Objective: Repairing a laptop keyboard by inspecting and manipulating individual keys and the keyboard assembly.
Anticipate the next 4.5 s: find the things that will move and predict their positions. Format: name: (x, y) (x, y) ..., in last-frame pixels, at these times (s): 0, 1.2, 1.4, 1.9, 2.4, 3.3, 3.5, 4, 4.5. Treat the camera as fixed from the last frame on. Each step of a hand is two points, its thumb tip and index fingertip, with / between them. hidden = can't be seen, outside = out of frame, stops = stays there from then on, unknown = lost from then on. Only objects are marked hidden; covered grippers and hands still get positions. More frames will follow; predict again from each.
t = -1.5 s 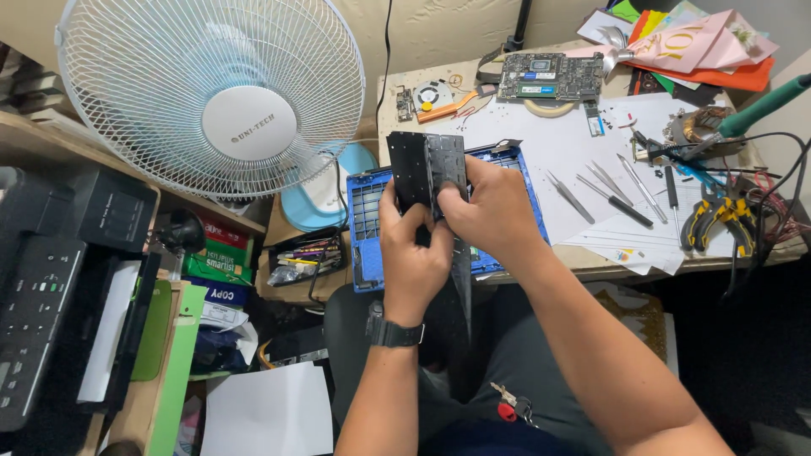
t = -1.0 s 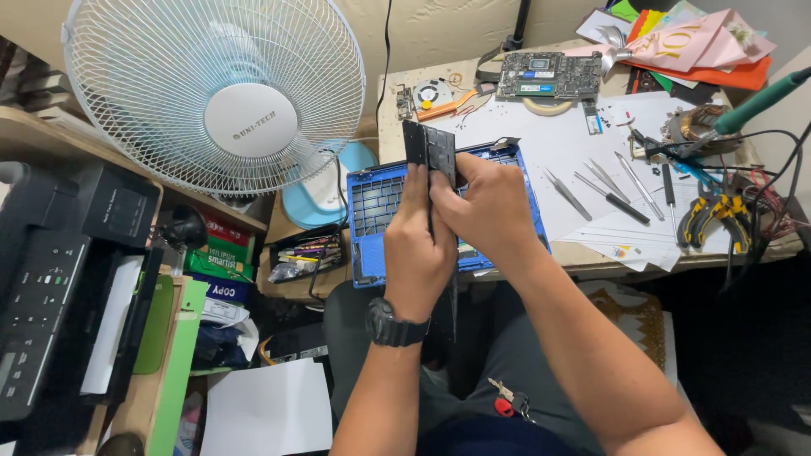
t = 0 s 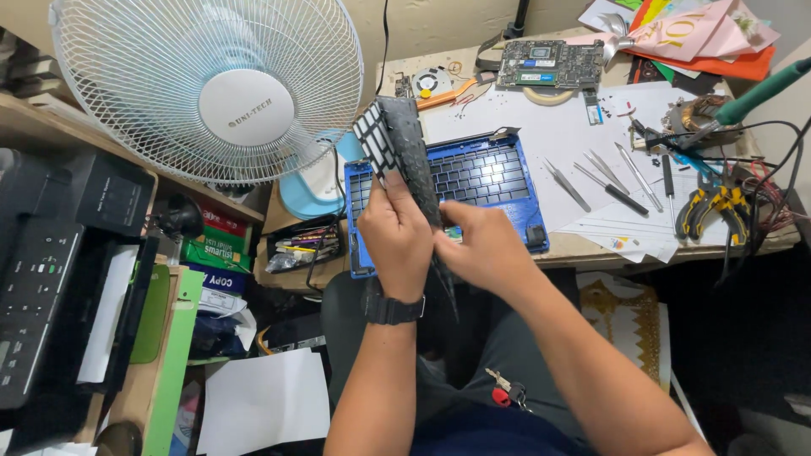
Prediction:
black laptop keyboard with backing sheet: (416, 196) (423, 184) (422, 175) (397, 188) (399, 182) (417, 191) (403, 205) (406, 195) (424, 213)
left hand: (393, 172)/(404, 189) (426, 204)/(421, 237) (442, 196)/(435, 227) (424, 206)/(430, 233) (454, 217)/(448, 242) (430, 223)/(423, 201) (406, 200)/(404, 189) (408, 204)/(399, 192) (398, 203)/(408, 200)
right hand: (433, 231)/(438, 220) (465, 197)/(476, 207) (459, 197)/(474, 209) (456, 234)/(463, 228) (465, 218)/(475, 229) (477, 211)/(490, 219) (464, 223)/(479, 227) (484, 216)/(485, 214) (481, 202)/(477, 209)

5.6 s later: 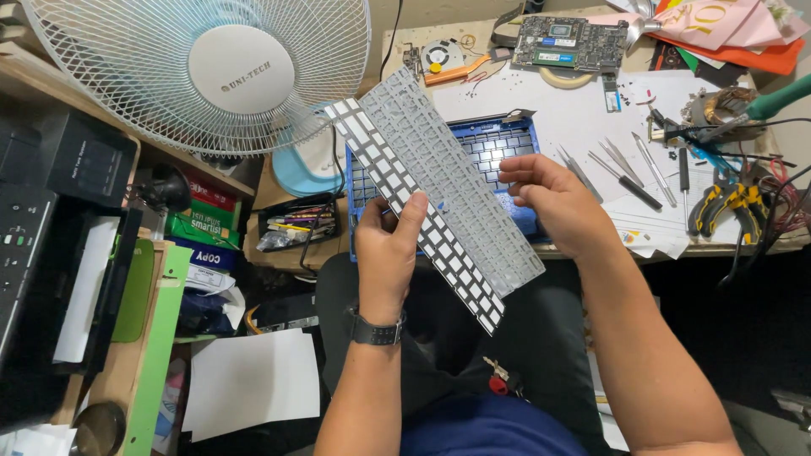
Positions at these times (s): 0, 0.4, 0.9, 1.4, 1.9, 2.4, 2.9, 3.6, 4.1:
black laptop keyboard with backing sheet: (433, 203) (435, 213) (432, 208) (433, 204) (428, 208) (404, 217) (373, 243) (412, 242) (418, 245)
small keycap: hidden (506, 195) (505, 195) (506, 195) (505, 193) (509, 201) (451, 250) (464, 237) (466, 239)
left hand: (417, 199)/(409, 193) (403, 198)/(409, 190) (414, 204)/(412, 203) (422, 208)/(413, 202) (406, 203)/(404, 194) (392, 220)/(404, 189) (338, 215)/(393, 177) (383, 206)/(438, 183) (387, 207)/(437, 183)
right hand: (519, 190)/(502, 170) (506, 198)/(500, 179) (515, 192)/(515, 181) (516, 195)/(508, 182) (516, 199)/(507, 180) (517, 205)/(511, 188) (466, 265)/(460, 257) (471, 252)/(468, 232) (469, 253)/(466, 235)

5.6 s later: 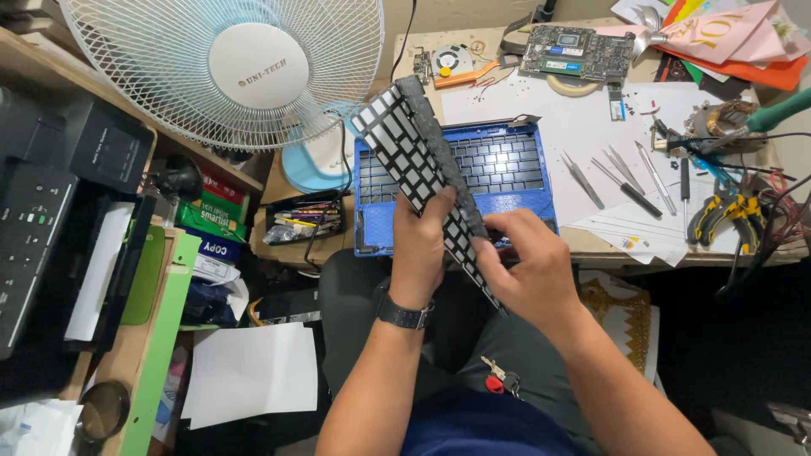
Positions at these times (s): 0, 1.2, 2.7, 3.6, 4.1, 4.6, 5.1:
black laptop keyboard with backing sheet: (433, 196) (453, 185) (470, 218) (479, 228) stops
left hand: (447, 193)/(441, 177) (467, 210)/(474, 189) (434, 197)/(458, 198) (445, 204)/(468, 216) (458, 203)/(469, 225) stops
right hand: (480, 240)/(484, 223) (495, 217)/(498, 202) (506, 231)/(502, 205) (515, 224)/(506, 215) (525, 208)/(515, 215) (526, 207)/(514, 215) (519, 208)/(509, 213)

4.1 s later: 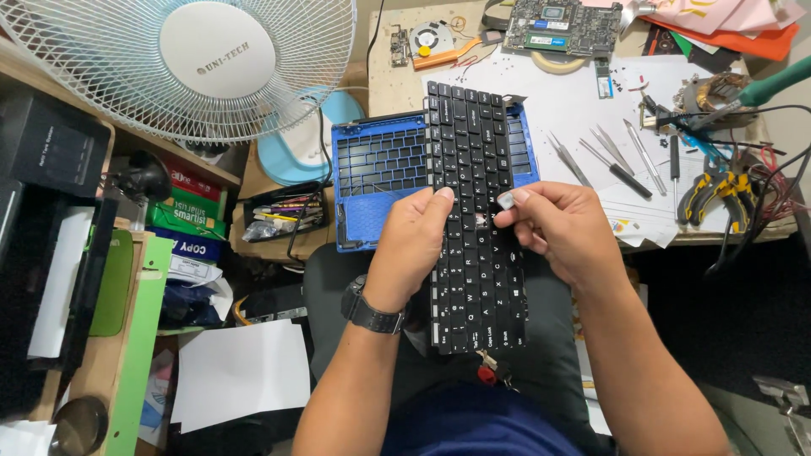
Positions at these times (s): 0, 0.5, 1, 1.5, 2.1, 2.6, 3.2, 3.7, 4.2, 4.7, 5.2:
black laptop keyboard with backing sheet: (474, 218) (478, 217) (475, 217) (474, 220) (471, 218) (470, 211) (475, 226) (463, 202) (456, 200) (477, 207) (506, 185)
small keycap: (506, 199) (504, 198) (497, 199) (493, 201) (489, 206) (496, 206) (494, 208) (494, 212) (522, 198) (543, 191) (560, 186)
left hand: (449, 191)/(462, 214) (454, 187)/(459, 216) (450, 188)/(459, 212) (449, 190)/(464, 208) (444, 188)/(457, 206) (439, 188)/(461, 193) (441, 188)/(465, 203) (449, 197)/(450, 233) (436, 199)/(430, 234) (434, 186)/(455, 187) (467, 156)/(488, 159)
right hand: (520, 194)/(510, 202) (520, 192)/(508, 201) (514, 194)/(503, 199) (507, 201)/(498, 197) (502, 208)/(496, 199) (515, 207)/(507, 204) (510, 211)/(506, 204) (511, 214)/(506, 204) (534, 197)/(530, 192) (567, 182)/(567, 176) (606, 153)/(614, 138)

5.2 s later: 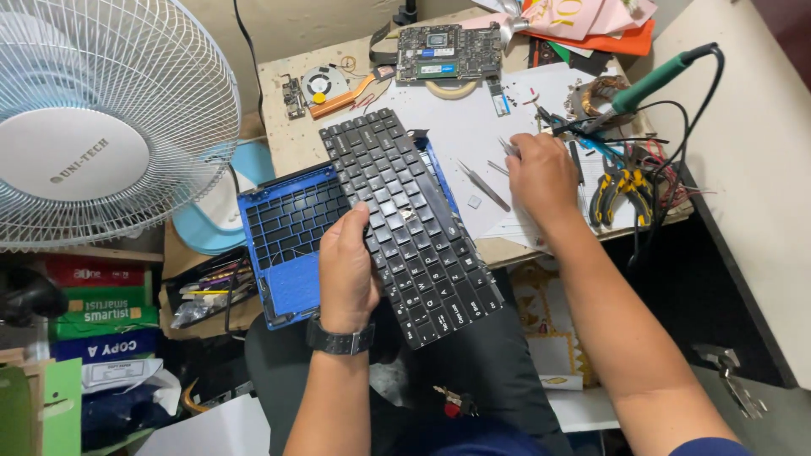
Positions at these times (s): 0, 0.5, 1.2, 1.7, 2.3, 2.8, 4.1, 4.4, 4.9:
black laptop keyboard with backing sheet: (409, 225) (413, 220) (405, 214) (404, 213) (403, 211) (400, 205) (399, 206) (399, 206) (403, 222)
curved metal tweezers: (509, 148) (449, 186) (427, 201) (426, 202) (422, 204) (422, 203) (419, 205) (419, 204) (468, 159)
left hand: (362, 205)/(384, 203) (369, 198)/(392, 197) (376, 198)/(399, 208) (378, 199)/(400, 209) (372, 201)/(395, 205) (371, 203)/(395, 211) (367, 202)/(393, 204) (367, 201)/(388, 211) (355, 206)/(374, 212)
right hand: (509, 161)/(513, 145) (459, 196)/(446, 182) (450, 206)/(440, 200) (451, 205)/(439, 201) (451, 209)/(438, 203) (456, 211)/(439, 202) (448, 212)/(435, 206) (448, 213)/(435, 204) (483, 169)/(475, 155)

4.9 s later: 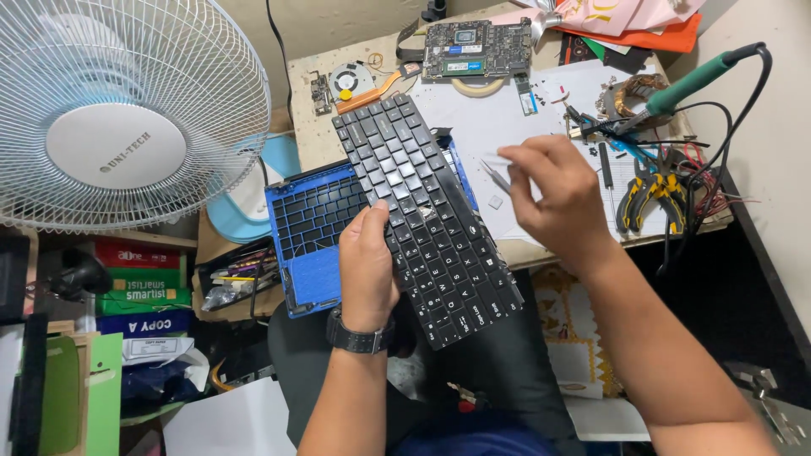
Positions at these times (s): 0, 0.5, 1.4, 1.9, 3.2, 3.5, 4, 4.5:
black laptop keyboard with backing sheet: (427, 220) (411, 229) (397, 251) (399, 249) (418, 265) (419, 269) stops
small keycap: (495, 201) (495, 201) (469, 221) (453, 233) (429, 257) (435, 248) (437, 245) (429, 251)
curved metal tweezers: (499, 160) (523, 162) stops
left hand: (380, 203)/(399, 209) (374, 219)/(395, 216) (361, 246)/(382, 251) (365, 246)/(388, 243) (383, 248)/(405, 250) (387, 247)/(410, 256) (389, 244)/(411, 258) (382, 238)/(406, 249)
right hand: (511, 171)/(504, 156) (525, 164)/(522, 157) (506, 190)/(504, 185) (462, 241)/(449, 225) (439, 262)/(431, 254) (446, 252)/(441, 245) (450, 247)/(442, 244) (441, 254)/(437, 247)

